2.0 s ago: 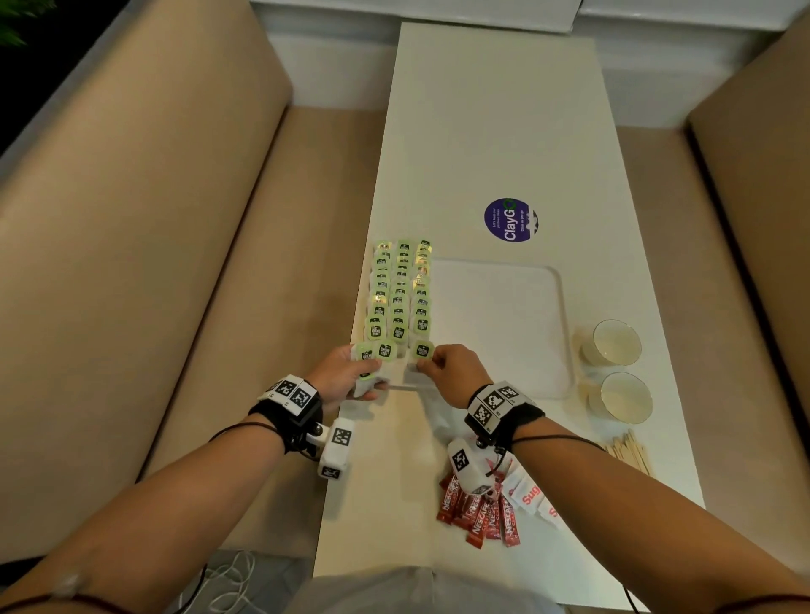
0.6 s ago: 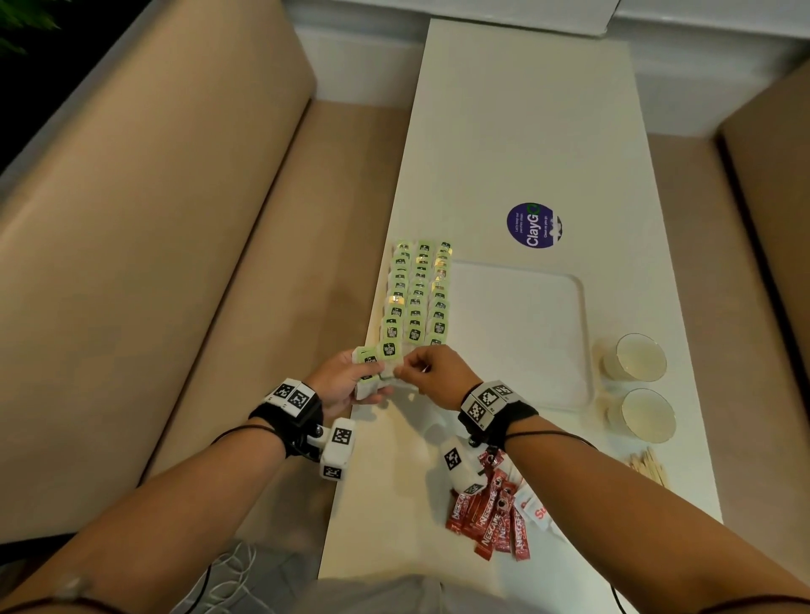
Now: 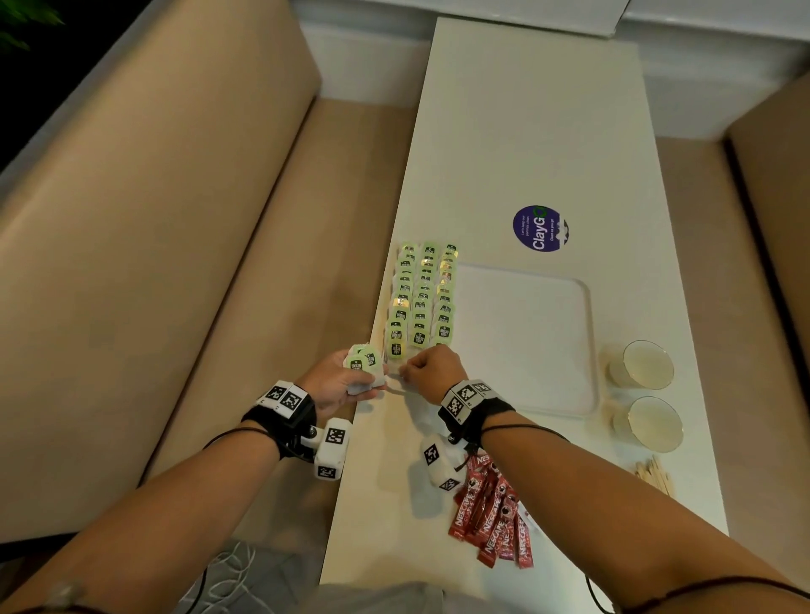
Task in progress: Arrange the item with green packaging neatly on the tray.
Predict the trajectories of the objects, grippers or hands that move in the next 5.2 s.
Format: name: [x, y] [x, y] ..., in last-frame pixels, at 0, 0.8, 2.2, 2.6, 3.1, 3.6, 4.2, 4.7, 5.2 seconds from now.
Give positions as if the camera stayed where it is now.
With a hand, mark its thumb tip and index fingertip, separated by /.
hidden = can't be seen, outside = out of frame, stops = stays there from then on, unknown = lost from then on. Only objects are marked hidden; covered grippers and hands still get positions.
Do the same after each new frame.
green creamer cup: [371, 360] [386, 359] [416, 349] stops
green creamer cup: hidden [369, 361] [389, 355] [411, 351] [442, 341] [443, 361] [441, 354] hidden hidden
green creamer cup: [356, 365] hidden [371, 365] [382, 365] [380, 355] [363, 349] [364, 341] [397, 353] [412, 339]
left hand: [373, 381]/[379, 360] [390, 376]/[397, 358] [391, 383]/[400, 364] [412, 368]/[411, 364] [410, 361]/[408, 356] [386, 361]/[382, 355] [384, 344]/[380, 344] [389, 306]/[406, 322] [406, 346]/[411, 347]
right hand: [405, 368]/[413, 387] [395, 359]/[402, 369] [416, 359]/[427, 359] [416, 350]/[422, 353] [442, 346]/[445, 358] [443, 366]/[448, 372] [441, 352]/[457, 347] [404, 350]/[401, 343] [418, 336]/[420, 342]

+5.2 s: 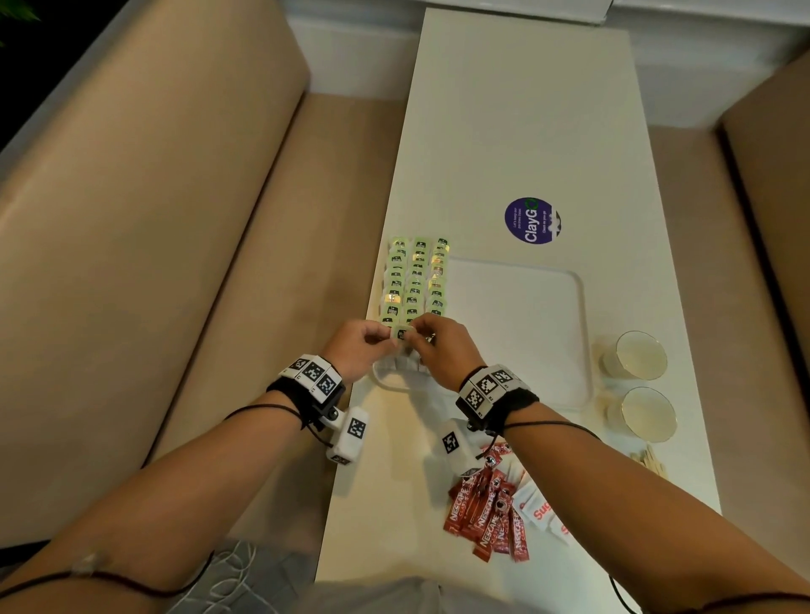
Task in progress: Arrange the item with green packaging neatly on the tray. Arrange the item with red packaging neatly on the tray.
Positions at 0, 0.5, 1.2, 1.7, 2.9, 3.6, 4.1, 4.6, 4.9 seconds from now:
green creamer cup: [402, 334] [406, 356] stops
left hand: [397, 342]/[401, 343] [388, 352]/[390, 348] [366, 336]/[369, 329] [379, 328]/[370, 314] [393, 300]/[383, 277] [391, 300]/[384, 279] [421, 376]/[427, 370] [474, 483]/[473, 447] [482, 475]/[484, 446]
right hand: [408, 331]/[411, 337] [412, 365]/[418, 380] [440, 343]/[454, 338] [439, 322]/[453, 309] [423, 294]/[431, 270] [435, 289]/[457, 262] [489, 382]/[489, 347] [493, 485]/[489, 431] [497, 484]/[494, 444]

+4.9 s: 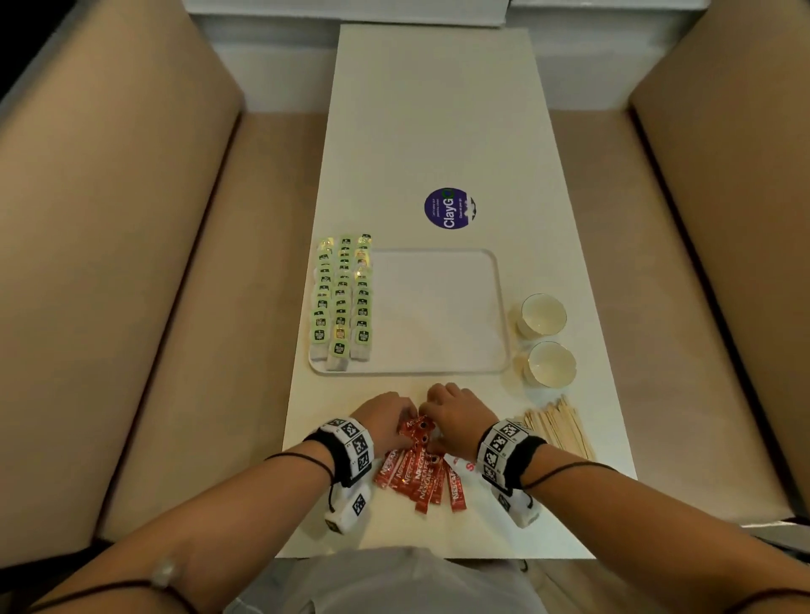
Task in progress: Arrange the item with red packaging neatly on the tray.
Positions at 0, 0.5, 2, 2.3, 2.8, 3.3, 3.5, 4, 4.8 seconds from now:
red Nescafe sachet: hidden [428, 411] [418, 335] [405, 336] [408, 332] [397, 285] [395, 276] [397, 261] [393, 258]
red Nescafe sachet: hidden hidden [418, 368] [409, 368] [375, 314] [361, 276] [357, 270] [346, 266] [349, 282]
red Nescafe sachet: hidden hidden hidden hidden [363, 322] hidden hidden hidden [345, 305]
left hand: [413, 439]/[414, 414] [423, 408]/[415, 416] [414, 370]/[420, 351] [405, 380]/[417, 372] [391, 313]/[390, 326] [383, 283]/[379, 285] [379, 274]/[378, 276] [358, 268]/[360, 274] [344, 284]/[354, 276]
right hand: [426, 445]/[425, 412] [437, 409]/[443, 407] [438, 349]/[434, 346] [422, 349]/[425, 351] [427, 326]/[423, 333] [420, 283]/[417, 286] [421, 272]/[415, 275] [418, 256]/[415, 267] [415, 252]/[415, 260]

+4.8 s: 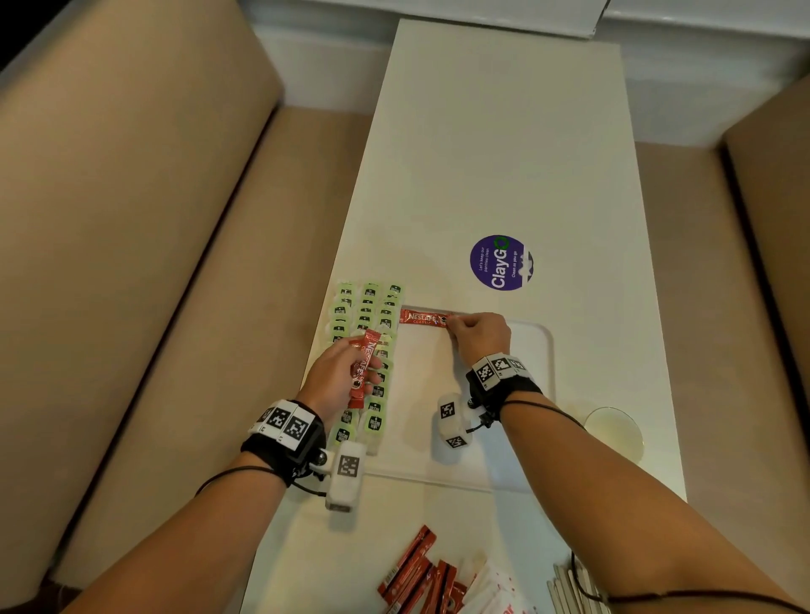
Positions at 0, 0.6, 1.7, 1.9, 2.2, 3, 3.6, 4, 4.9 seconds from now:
red Nescafe sachet: [366, 354] [393, 365] [419, 367] [418, 363] [430, 340] [424, 329] [419, 328] stops
red Nescafe sachet: [357, 384] [371, 364] [373, 366] [371, 361] [365, 349] [366, 363] [375, 367] stops
left hand: [360, 357]/[373, 346] [387, 366]/[388, 369] [395, 366]/[397, 373] [396, 363]/[395, 373] [386, 353]/[390, 350] [380, 361]/[385, 351] [379, 377]/[391, 356] [373, 377]/[387, 355] [381, 372]/[389, 352]
right hand: [452, 317]/[450, 325] [414, 345]/[411, 353] [449, 372]/[447, 373] [453, 365]/[446, 367] [466, 344]/[458, 351] [451, 334]/[447, 345] [433, 324]/[420, 309] [431, 322]/[417, 310] [421, 327]/[414, 317]

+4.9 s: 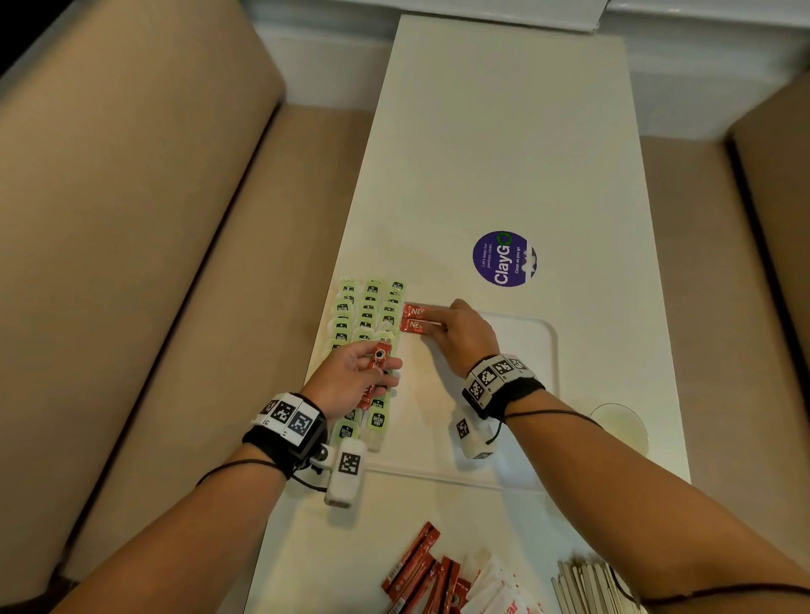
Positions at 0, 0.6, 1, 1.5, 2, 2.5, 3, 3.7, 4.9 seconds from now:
red Nescafe sachet: [376, 367] [394, 373] [406, 380] [430, 348] [426, 339] stops
red Nescafe sachet: hidden hidden hidden hidden hidden hidden hidden outside [428, 514]
red Nescafe sachet: [411, 556] [411, 556] [411, 556] [411, 556] [411, 556] [411, 556] [411, 556] [419, 537] [381, 488]
red Nescafe sachet: [413, 587] [413, 587] [413, 587] [413, 587] [413, 587] [413, 587] [413, 587] [404, 571] [372, 488]
left hand: [383, 368]/[392, 349] [397, 384]/[397, 372] [388, 394]/[386, 383] [396, 445]/[396, 445] [387, 453]/[389, 451] [392, 461]/[394, 458] [400, 526]/[397, 515] [418, 581]/[410, 533] [405, 503]/[400, 518]
right hand: [424, 323]/[417, 314] [418, 356]/[416, 369] [438, 373]/[437, 380] [459, 348]/[454, 360] [454, 338]/[453, 350] [451, 337]/[457, 357] [432, 450]/[433, 441] [456, 594]/[439, 579] [457, 518]/[457, 534]

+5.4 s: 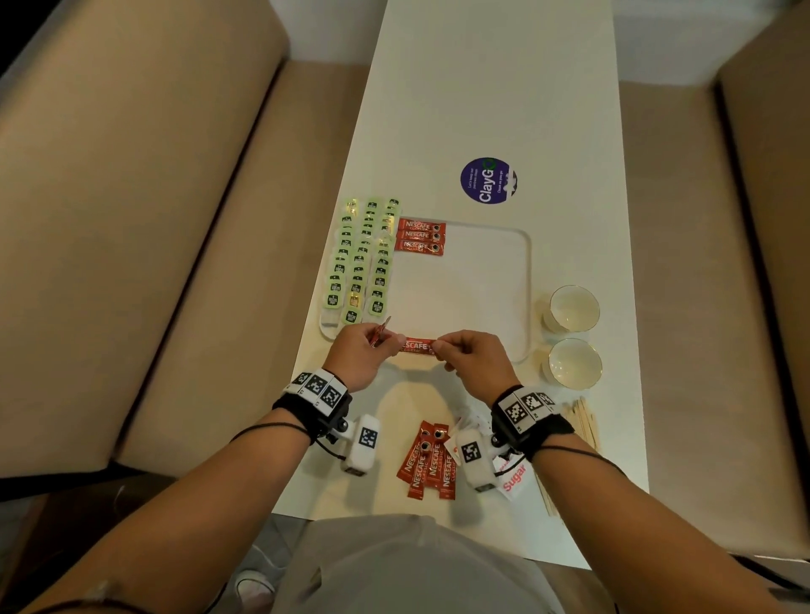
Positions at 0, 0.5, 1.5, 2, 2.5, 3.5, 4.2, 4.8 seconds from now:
red Nescafe sachet: [416, 346] [438, 303] [414, 261] [416, 258] stops
red Nescafe sachet: [382, 328] [394, 309] [377, 293] [379, 294] [378, 296] [400, 301] [415, 269] [415, 267]
red Nescafe sachet: [376, 337] [373, 326] [369, 306] [370, 308] [369, 310] [350, 290] [352, 309] [353, 311]
left hand: [400, 335]/[396, 343] [402, 317]/[410, 323] [383, 293]/[393, 290] [388, 294]/[393, 290] [387, 294]/[393, 294] [373, 286]/[374, 292] [367, 312]/[376, 307] [368, 313]/[375, 314]
right hand: [438, 342]/[435, 347] [467, 307]/[460, 314] [434, 257]/[434, 274] [436, 256]/[435, 273] [438, 251]/[435, 274] [432, 298]/[427, 304] [438, 268]/[437, 288] [436, 264]/[437, 286]

